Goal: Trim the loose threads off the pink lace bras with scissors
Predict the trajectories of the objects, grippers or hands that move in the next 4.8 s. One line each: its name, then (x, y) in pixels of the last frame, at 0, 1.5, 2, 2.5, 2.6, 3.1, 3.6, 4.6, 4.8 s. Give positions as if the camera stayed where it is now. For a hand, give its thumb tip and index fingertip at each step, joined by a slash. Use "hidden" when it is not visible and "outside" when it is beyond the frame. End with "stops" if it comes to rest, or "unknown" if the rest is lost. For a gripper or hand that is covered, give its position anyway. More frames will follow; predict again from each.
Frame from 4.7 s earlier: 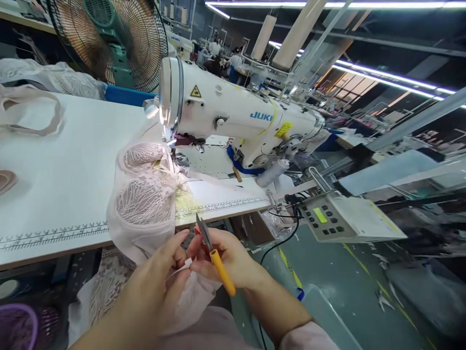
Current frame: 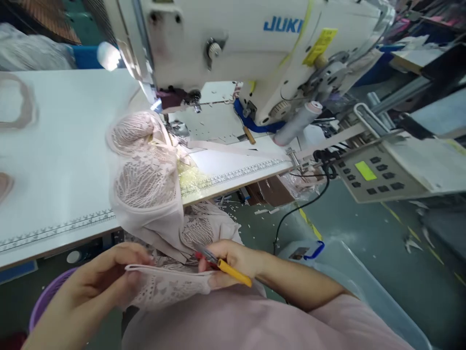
scissors with red and yellow handles: (220, 263) (206, 214) (211, 213) (218, 238) (218, 238) (215, 241) (215, 241) (220, 228) (218, 234)
pink lace bra piece: (171, 287) (195, 269) (190, 267) (184, 267) (183, 268) (181, 269) (179, 273) (187, 265) (186, 270)
left hand: (144, 268)/(141, 268) (193, 238)/(193, 256) (193, 236)/(177, 251) (191, 235)/(179, 248) (190, 237)/(177, 249) (188, 241)/(175, 251) (187, 242)/(173, 250) (172, 242)/(162, 263) (170, 248)/(174, 255)
right hand: (209, 295)/(209, 276) (184, 251)/(191, 228) (204, 243)/(204, 227) (218, 268)/(225, 249) (217, 270)/(226, 247) (212, 270)/(228, 248) (209, 267)/(229, 247) (217, 246)/(233, 230) (219, 248)/(233, 234)

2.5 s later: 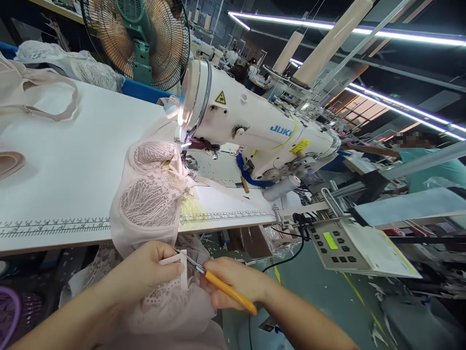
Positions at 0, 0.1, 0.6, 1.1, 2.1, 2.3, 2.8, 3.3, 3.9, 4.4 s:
scissors with red and yellow handles: (208, 275) (208, 275) (206, 277) (206, 278) (212, 264) (210, 271) (208, 274) (208, 276) (208, 281) (209, 282)
pink lace bra piece: (173, 299) (173, 300) (170, 301) (169, 304) (176, 298) (175, 303) (174, 305) (177, 303) (180, 303) (183, 301)
left hand: (188, 264)/(171, 276) (187, 266)/(170, 277) (184, 270)/(167, 278) (185, 271)/(166, 277) (171, 266)/(153, 288) (171, 272)/(169, 282) (170, 276)/(172, 291) (178, 279)/(175, 300) (183, 278)/(175, 303) (182, 278)/(169, 303)
right hand: (205, 310)/(212, 290) (203, 311)/(213, 288) (202, 309)/(215, 290) (199, 305)/(217, 289) (205, 284)/(224, 269) (207, 286)/(224, 274) (207, 292)/(224, 278) (215, 285)/(222, 276) (215, 291)/(222, 282) (216, 293)/(222, 285)

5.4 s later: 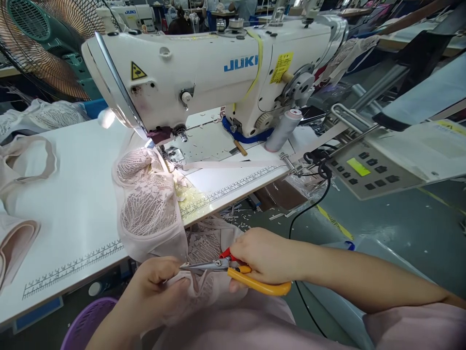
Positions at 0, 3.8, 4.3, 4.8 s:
scissors with red and yellow handles: (229, 267) (181, 263) (188, 308) (183, 250)
pink lace bra piece: (198, 292) (10, 248) stops
pink lace bra piece: (149, 216) hidden (155, 279) (167, 295)
right hand: (233, 278)/(248, 270) (194, 279)/(198, 268) (207, 323)/(206, 309) (196, 258)/(198, 252)

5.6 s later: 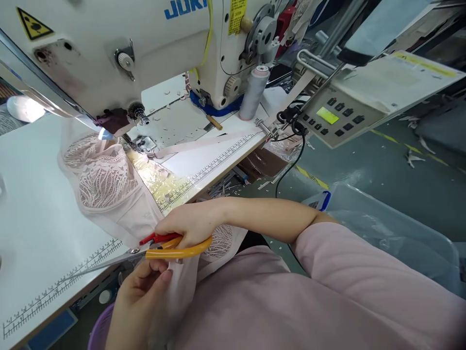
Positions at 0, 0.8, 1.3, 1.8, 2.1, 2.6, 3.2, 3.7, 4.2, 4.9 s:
scissors with red and yellow handles: (148, 250) (156, 245) (212, 267) (204, 271) (208, 255) (231, 245) (181, 289) (202, 263) (222, 243) (188, 227)
pink lace bra piece: (182, 282) (178, 285) (174, 286) (173, 290) (181, 292) (183, 288) (179, 307) (172, 308) (182, 306) (192, 288)
left hand: (168, 269)/(162, 276) (166, 266)/(167, 263) (159, 269)/(163, 275) (164, 270)/(166, 281) (176, 281)/(174, 273) (160, 295)/(164, 286) (162, 300)/(172, 304) (128, 331)/(136, 311) (162, 276)/(141, 252) (183, 256)/(191, 265)
right hand: (175, 258)/(174, 245) (173, 257)/(172, 243) (216, 306)/(227, 270) (205, 301)/(220, 274) (197, 294)/(217, 260) (216, 254)/(233, 243) (197, 282)/(183, 283) (203, 277)/(205, 266) (206, 261)/(218, 245) (168, 262)/(180, 241)

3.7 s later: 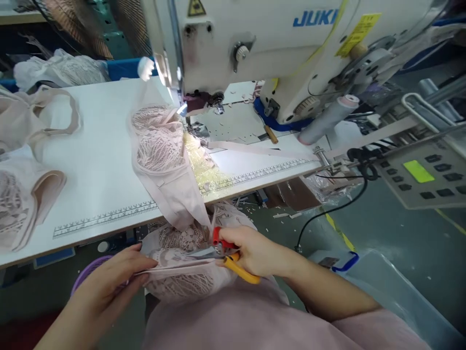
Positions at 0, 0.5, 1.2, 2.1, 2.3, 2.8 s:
scissors with red and yellow handles: (223, 255) (253, 245) (233, 216) (234, 245) stops
pink lace bra piece: (186, 279) (208, 281) (218, 271) (203, 274) stops
left hand: (143, 278)/(154, 266) (191, 247)/(186, 218) (216, 239)/(217, 251) (207, 238)/(197, 247) (207, 239)/(195, 247) (206, 240)/(192, 250)
right hand: (220, 267)/(225, 258) (232, 254)/(246, 245) (208, 237)/(217, 224) (228, 275)/(246, 248) (228, 272)/(247, 250) (224, 257)/(245, 251)

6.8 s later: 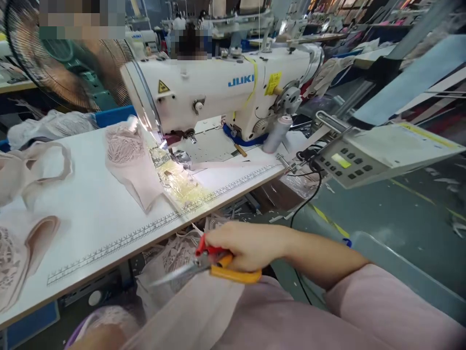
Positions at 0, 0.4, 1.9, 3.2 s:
scissors with red and yellow handles: (210, 263) (184, 249) (221, 260) (211, 274)
pink lace bra piece: (193, 301) (177, 285) (184, 277) (162, 291)
right hand: (224, 268)/(213, 264) (201, 251)/(202, 242) (220, 300)/(225, 262) (209, 287)/(222, 275)

